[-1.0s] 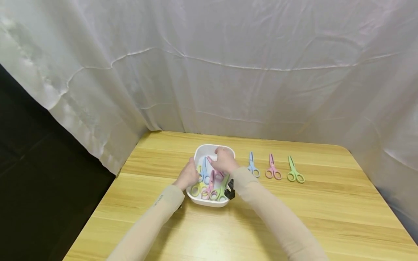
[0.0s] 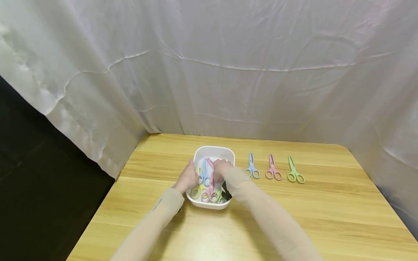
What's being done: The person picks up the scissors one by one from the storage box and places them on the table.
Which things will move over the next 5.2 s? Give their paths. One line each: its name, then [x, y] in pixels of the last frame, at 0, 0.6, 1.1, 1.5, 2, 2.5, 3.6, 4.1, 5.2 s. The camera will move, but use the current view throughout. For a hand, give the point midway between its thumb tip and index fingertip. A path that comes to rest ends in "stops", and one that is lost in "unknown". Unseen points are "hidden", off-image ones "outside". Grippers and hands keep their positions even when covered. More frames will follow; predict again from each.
right hand: [220, 177] [220, 176] [220, 175] [217, 176] [216, 177] [215, 179] [213, 172] [211, 166] [213, 159]

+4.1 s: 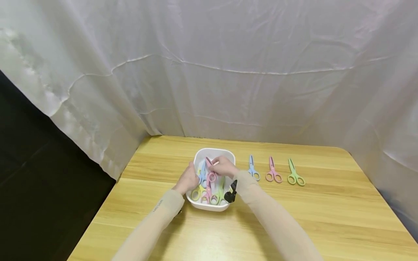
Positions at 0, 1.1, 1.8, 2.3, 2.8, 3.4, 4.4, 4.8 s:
pink scissors: [212, 170] [215, 164] [222, 164] [228, 166] [234, 167] [243, 171] [261, 179] [271, 178]
right hand: [211, 168] [213, 161] [220, 159] [227, 162] [233, 164] [242, 168] [259, 177] [271, 175]

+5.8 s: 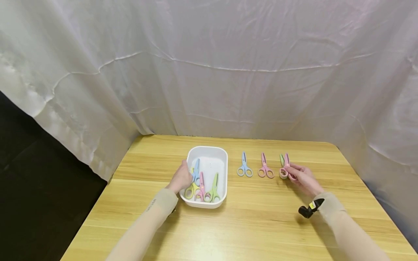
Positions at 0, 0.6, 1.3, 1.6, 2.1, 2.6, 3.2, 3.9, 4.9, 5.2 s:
pink scissors: [288, 168] [300, 166] [312, 168] [312, 171] [312, 170] [308, 168] [305, 167] [307, 169] stops
right hand: [286, 167] [300, 165] [312, 167] [311, 170] [311, 168] [308, 167] [307, 168] [309, 171] stops

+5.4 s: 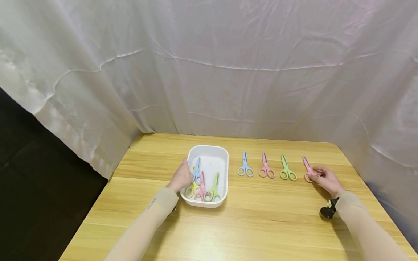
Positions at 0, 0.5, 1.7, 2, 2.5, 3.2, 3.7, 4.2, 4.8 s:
right hand: [312, 172] [316, 165] [252, 156] [234, 158] [215, 160] [203, 171] [199, 176] [199, 179] [201, 182]

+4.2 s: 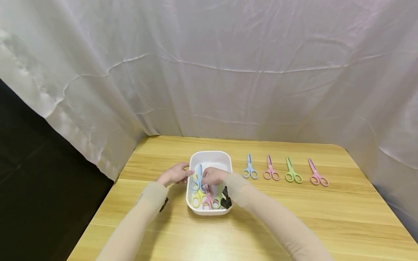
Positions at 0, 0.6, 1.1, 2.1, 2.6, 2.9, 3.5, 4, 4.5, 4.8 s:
right hand: [204, 181] [206, 184] [206, 183] [206, 189] [208, 195] [207, 196] [206, 192] [206, 192] [204, 187] [204, 186]

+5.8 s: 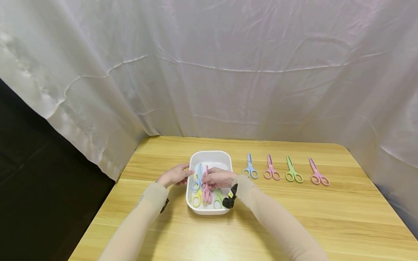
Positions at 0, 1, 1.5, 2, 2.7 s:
pink scissors: [206, 186] [207, 182] [205, 179] [207, 175] [222, 174]
right hand: [203, 181] [203, 173] [205, 167] [209, 166] [225, 165]

